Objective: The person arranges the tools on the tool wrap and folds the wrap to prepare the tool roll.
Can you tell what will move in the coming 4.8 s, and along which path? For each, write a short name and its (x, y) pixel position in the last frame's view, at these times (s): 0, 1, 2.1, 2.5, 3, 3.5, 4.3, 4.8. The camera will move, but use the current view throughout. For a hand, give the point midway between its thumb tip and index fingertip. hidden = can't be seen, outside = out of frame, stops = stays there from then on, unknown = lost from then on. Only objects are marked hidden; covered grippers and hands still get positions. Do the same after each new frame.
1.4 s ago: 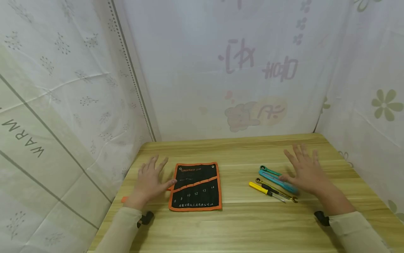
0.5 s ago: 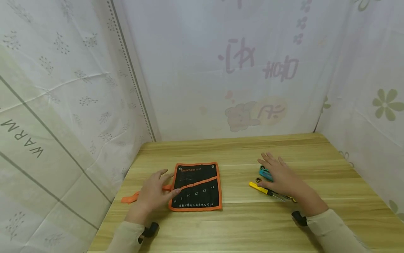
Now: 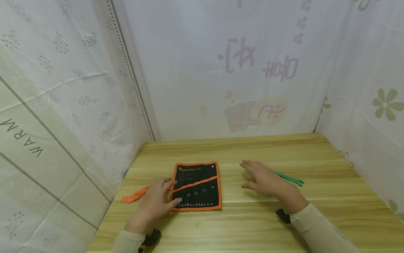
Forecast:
black tool wrap with orange trim: (196, 187) (196, 187) (197, 187) (200, 187) (202, 186) stops
left hand: (173, 192) (175, 206) (174, 207) (176, 202) (179, 194) (180, 188) (183, 188) (185, 195)
right hand: (237, 176) (212, 180) (214, 184) (218, 189) (221, 196) (222, 200) (220, 176) (221, 184)

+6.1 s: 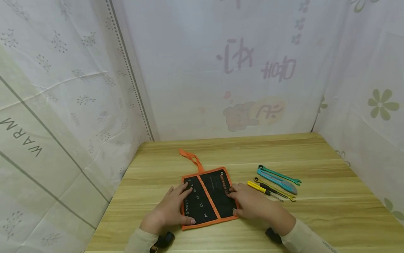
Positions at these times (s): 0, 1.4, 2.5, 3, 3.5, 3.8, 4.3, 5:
left hand: (189, 205) (190, 205) (211, 216) (216, 223) (218, 226) (217, 226) (216, 223) (215, 221)
right hand: (224, 206) (227, 208) (258, 177) (279, 170) (287, 172) (288, 174) (288, 177) (288, 181)

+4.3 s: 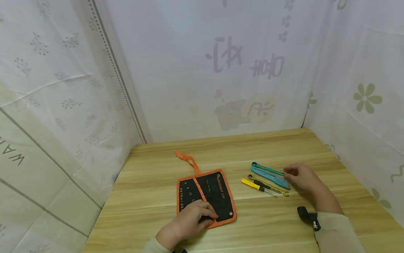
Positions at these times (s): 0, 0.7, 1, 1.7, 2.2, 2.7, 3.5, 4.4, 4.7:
green wrench: (272, 171) (272, 170) (273, 171) (274, 169) (274, 169) (277, 169) (265, 167) (248, 180) (243, 186)
right hand: (280, 173) (281, 177) (281, 176) (281, 174) (280, 173) (281, 171) (272, 169) (255, 183) (251, 186)

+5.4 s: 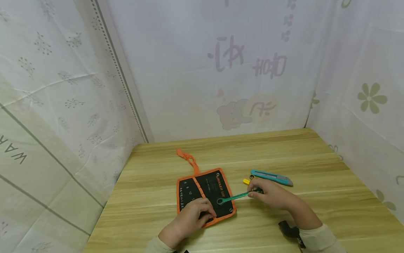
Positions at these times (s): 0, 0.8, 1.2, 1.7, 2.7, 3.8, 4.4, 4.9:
green wrench: (239, 196) (238, 205) (236, 207) (234, 209) (232, 211) (232, 212) (228, 213) (227, 215)
right hand: (245, 195) (242, 203) (240, 206) (238, 208) (235, 213) (246, 211) (241, 213) (234, 217)

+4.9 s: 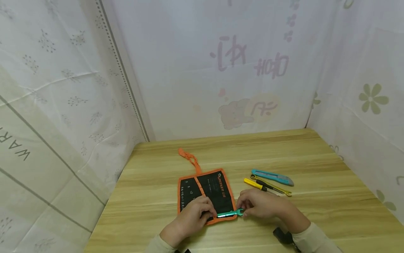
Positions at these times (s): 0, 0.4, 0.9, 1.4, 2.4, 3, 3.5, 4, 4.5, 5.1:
right hand: (236, 215) (232, 216) (227, 217) (223, 218) (222, 217) (228, 210) (237, 198) (252, 186) (262, 178) (271, 173)

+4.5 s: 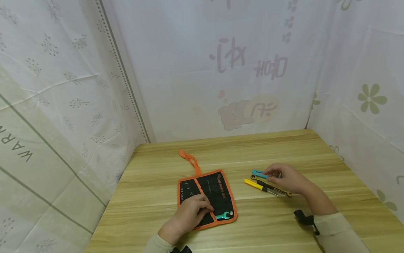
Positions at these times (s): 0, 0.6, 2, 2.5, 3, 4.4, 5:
blue utility knife: (261, 174) (261, 174) (272, 176) (272, 175) (271, 174) (264, 170) (252, 172)
right hand: (262, 179) (271, 174) (277, 179) (277, 180) (277, 181) (271, 178) (261, 182)

